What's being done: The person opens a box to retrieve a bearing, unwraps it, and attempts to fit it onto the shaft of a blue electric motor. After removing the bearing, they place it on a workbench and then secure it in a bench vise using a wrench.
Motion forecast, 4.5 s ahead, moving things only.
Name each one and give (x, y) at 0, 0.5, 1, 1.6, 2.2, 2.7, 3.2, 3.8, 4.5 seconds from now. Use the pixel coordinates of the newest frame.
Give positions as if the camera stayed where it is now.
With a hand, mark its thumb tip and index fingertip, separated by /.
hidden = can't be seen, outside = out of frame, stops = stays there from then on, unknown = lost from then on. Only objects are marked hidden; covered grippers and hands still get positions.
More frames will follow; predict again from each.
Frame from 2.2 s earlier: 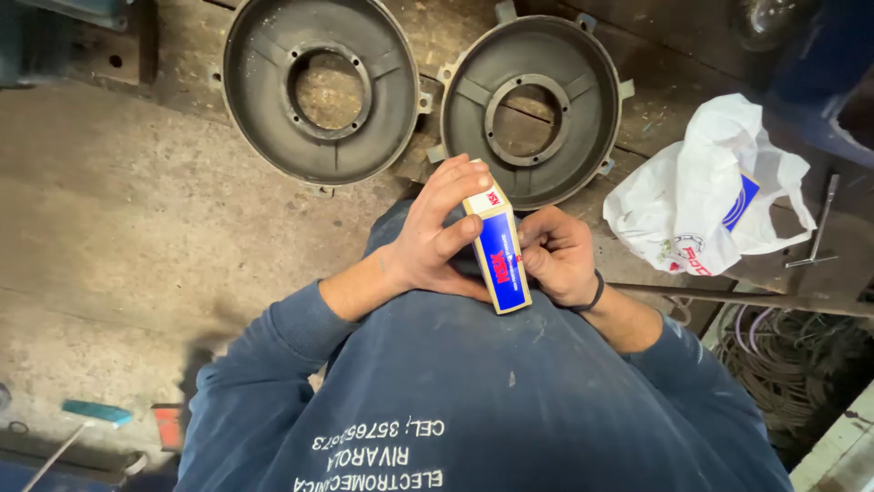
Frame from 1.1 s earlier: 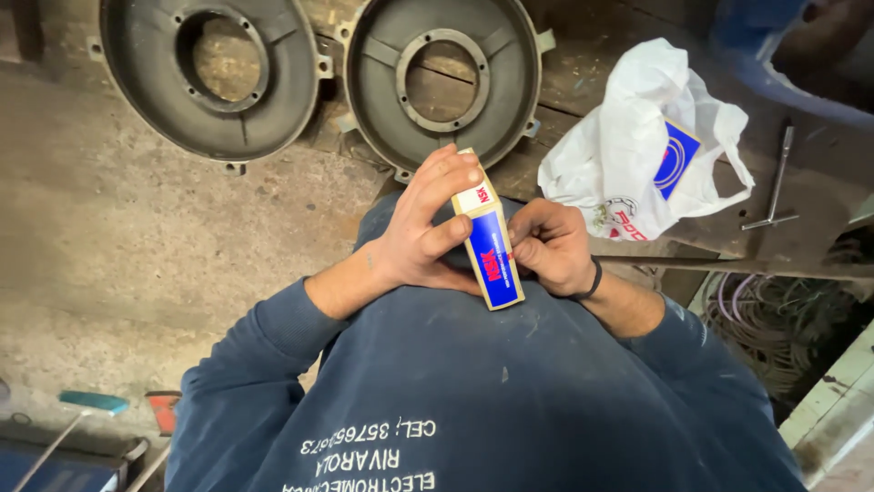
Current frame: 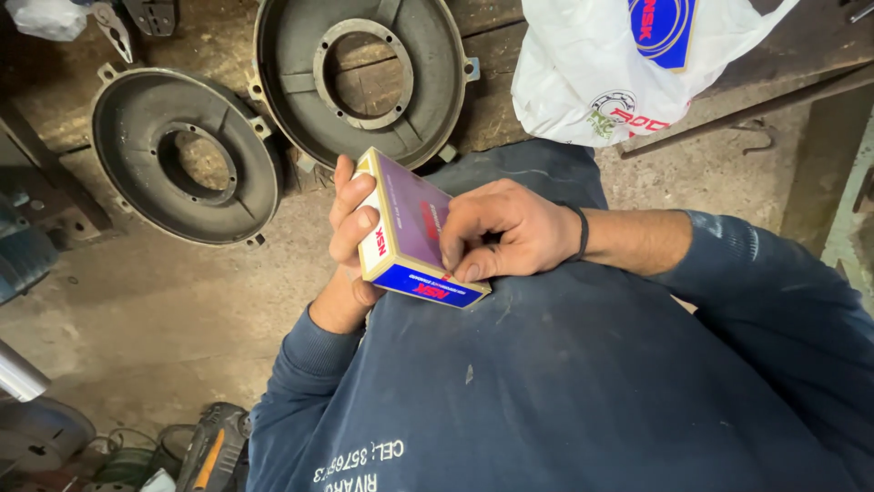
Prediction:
purple and blue NSK cardboard box: (417, 230) (410, 233) (415, 216) (425, 220) (414, 213) (412, 204) (413, 205) (276, 259) (279, 269)
left hand: (367, 281)/(370, 217) (355, 299)/(362, 227) (469, 251)/(340, 224) (469, 265)/(358, 213) (459, 259)/(351, 219) (461, 243)/(346, 210) (460, 249)/(333, 178) (261, 324)/(273, 187) (233, 310)/(296, 199)
right hand: (464, 281)/(456, 261) (459, 288)/(448, 266) (443, 215)/(433, 207) (455, 240)/(455, 216) (444, 230)/(438, 215) (443, 220)/(432, 200) (447, 201)/(436, 180) (300, 281)/(290, 233) (309, 277)/(312, 254)

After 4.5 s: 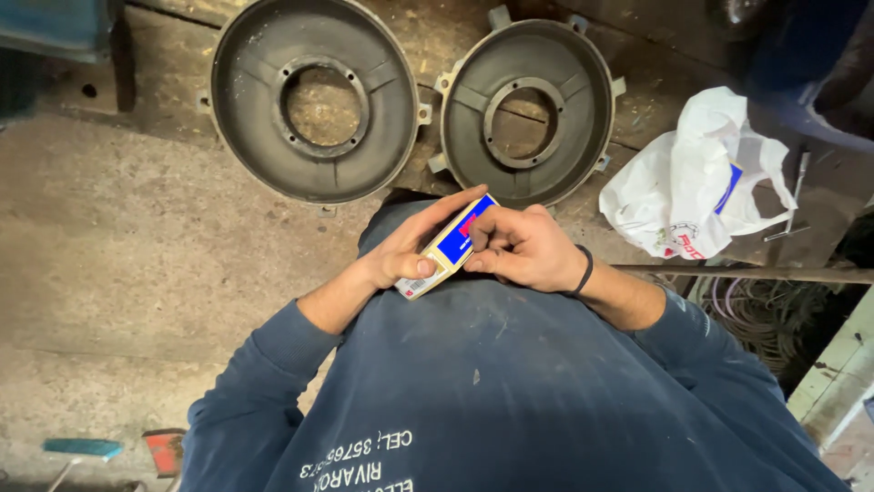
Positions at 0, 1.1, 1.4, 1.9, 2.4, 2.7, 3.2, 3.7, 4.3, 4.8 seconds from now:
purple and blue NSK cardboard box: (448, 246) (491, 246) (474, 241) (513, 259) (622, 318) (621, 325) (600, 333) (580, 331) (580, 346) (576, 339)
left hand: (431, 268)/(482, 191) (468, 269)/(517, 204) (455, 238)/(503, 201) (490, 242)/(512, 247) (656, 340)/(682, 281) (664, 346)/(687, 292) (638, 338)/(644, 297) (592, 311)/(575, 280) (583, 307)/(576, 299) (590, 303)/(585, 315)
right hand: (469, 265)/(479, 245) (517, 262)/(527, 242) (514, 228)/(521, 196) (531, 266)/(521, 224) (630, 310)/(593, 275) (625, 310)/(591, 277) (621, 296)/(587, 273) (607, 340)/(604, 298) (625, 348)/(628, 339) (621, 356)/(628, 344)

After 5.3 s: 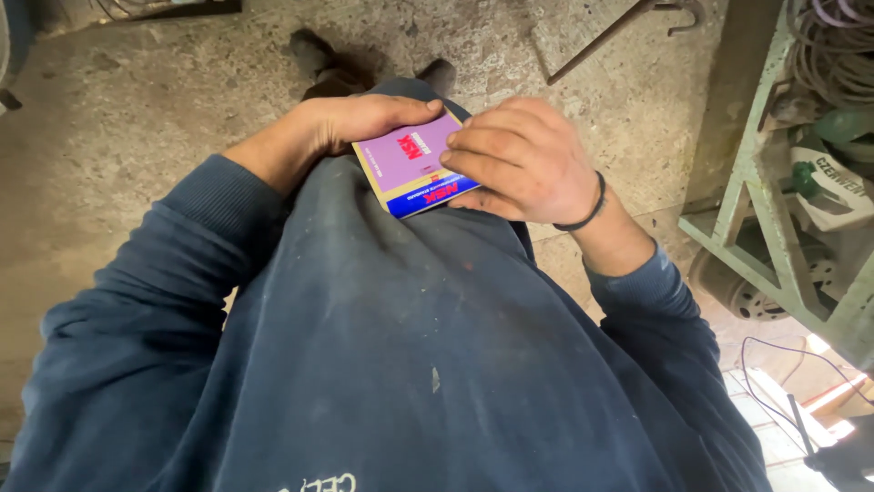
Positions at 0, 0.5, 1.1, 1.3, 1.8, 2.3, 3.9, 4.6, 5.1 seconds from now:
purple and blue NSK cardboard box: (417, 164) (416, 174) (382, 219) (376, 221) (368, 214) (369, 197) outside hidden hidden
steel ball bearing: hidden hidden hidden hidden hidden hidden hidden (517, 14) outside
clear plastic wrapper: hidden hidden hidden hidden hidden hidden (418, 13) (514, 9) outside
left hand: (436, 105)/(455, 140) (396, 172)/(450, 117) (321, 276)/(432, 167) (330, 282)/(420, 160) (337, 275)/(403, 153) (330, 267)/(385, 116) (396, 78)/outside unknown
right hand: (449, 200)/(448, 160) (428, 190)/(439, 147) (405, 238)/(409, 194) (393, 233)/(392, 198) (386, 226)/(360, 181) (384, 210)/(385, 174) (433, 39)/(379, 27) (555, 2)/outside outside

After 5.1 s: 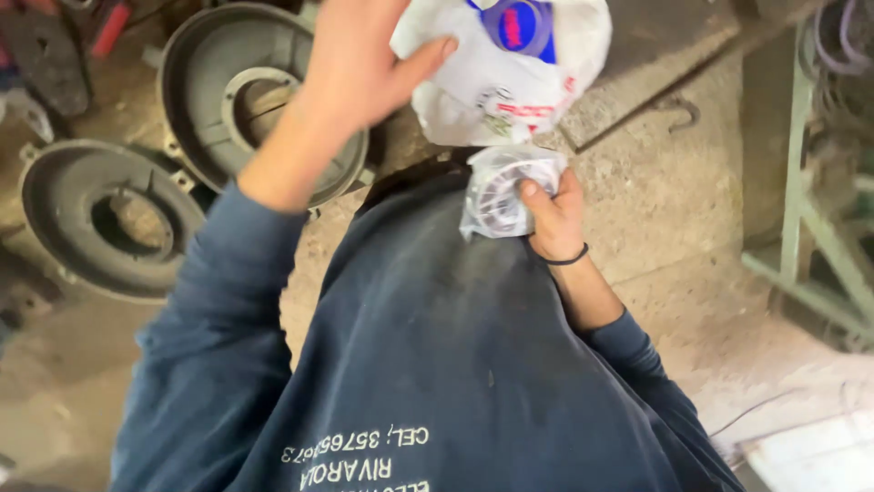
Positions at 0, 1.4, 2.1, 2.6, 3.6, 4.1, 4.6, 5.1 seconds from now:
steel ball bearing: (513, 193) (260, 112) (241, 113) (262, 120) (242, 119) (287, 71) (283, 90) (265, 201)
clear plastic wrapper: (511, 193) (260, 111) (241, 113) (261, 127) (243, 124) (286, 74) (283, 93) (261, 202)
right hand: (524, 185)/(527, 156) (300, 159)/(258, 70) (291, 152)/(238, 61) (297, 167)/(259, 128) (250, 135)/(230, 83) (285, 64)/(267, 1) (280, 82)/(252, 25) (281, 219)/(280, 191)

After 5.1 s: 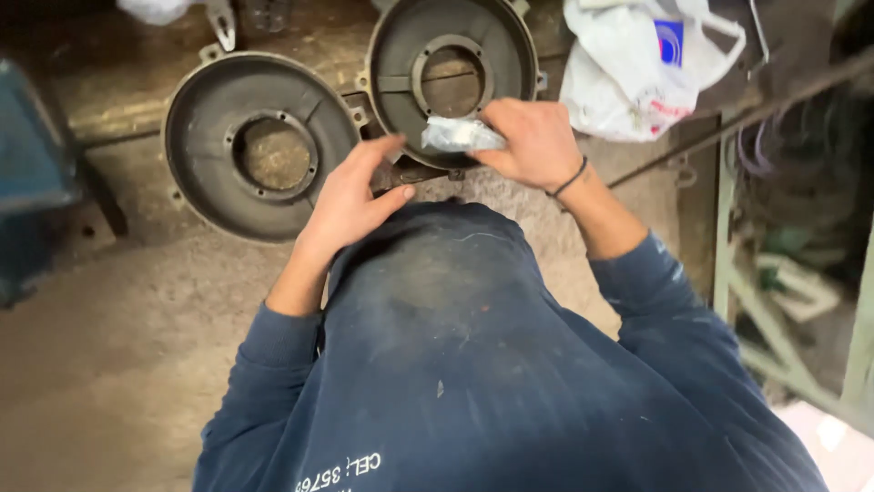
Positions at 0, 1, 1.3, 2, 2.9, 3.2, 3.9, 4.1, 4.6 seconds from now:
steel ball bearing: (464, 134) (391, 324) (299, 440) outside (290, 278) (295, 308) outside outside outside
clear plastic wrapper: (460, 134) (389, 322) (294, 437) outside (295, 271) (294, 309) outside outside outside
left hand: (411, 192)/(400, 134) (414, 336)/(372, 312) (332, 451)/(280, 416) outside/(223, 465) (339, 285)/(268, 241) (345, 318)/(277, 267) outside/(169, 476) outside outside
right hand: (474, 154)/(488, 125) (400, 321)/(395, 295) (290, 446)/(289, 428) outside (311, 278)/(287, 250) (328, 318)/(309, 309) outside outside outside

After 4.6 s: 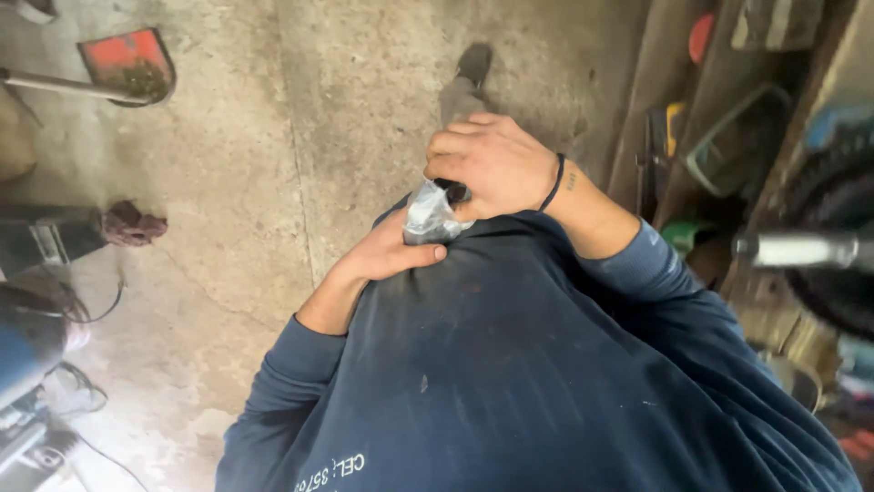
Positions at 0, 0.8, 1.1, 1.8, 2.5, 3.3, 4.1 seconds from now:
steel ball bearing: (440, 205) outside outside (439, 187) (531, 193) (684, 245) (749, 258)
clear plastic wrapper: (433, 215) outside outside outside outside hidden hidden
left hand: (442, 254)/(456, 203) outside outside outside outside (700, 234)/(688, 239) (776, 253)/(752, 224)
right hand: (456, 211)/(436, 177) outside outside (434, 186)/(431, 210) (514, 207)/(543, 213) (666, 267)/(688, 268) (783, 298)/(729, 252)

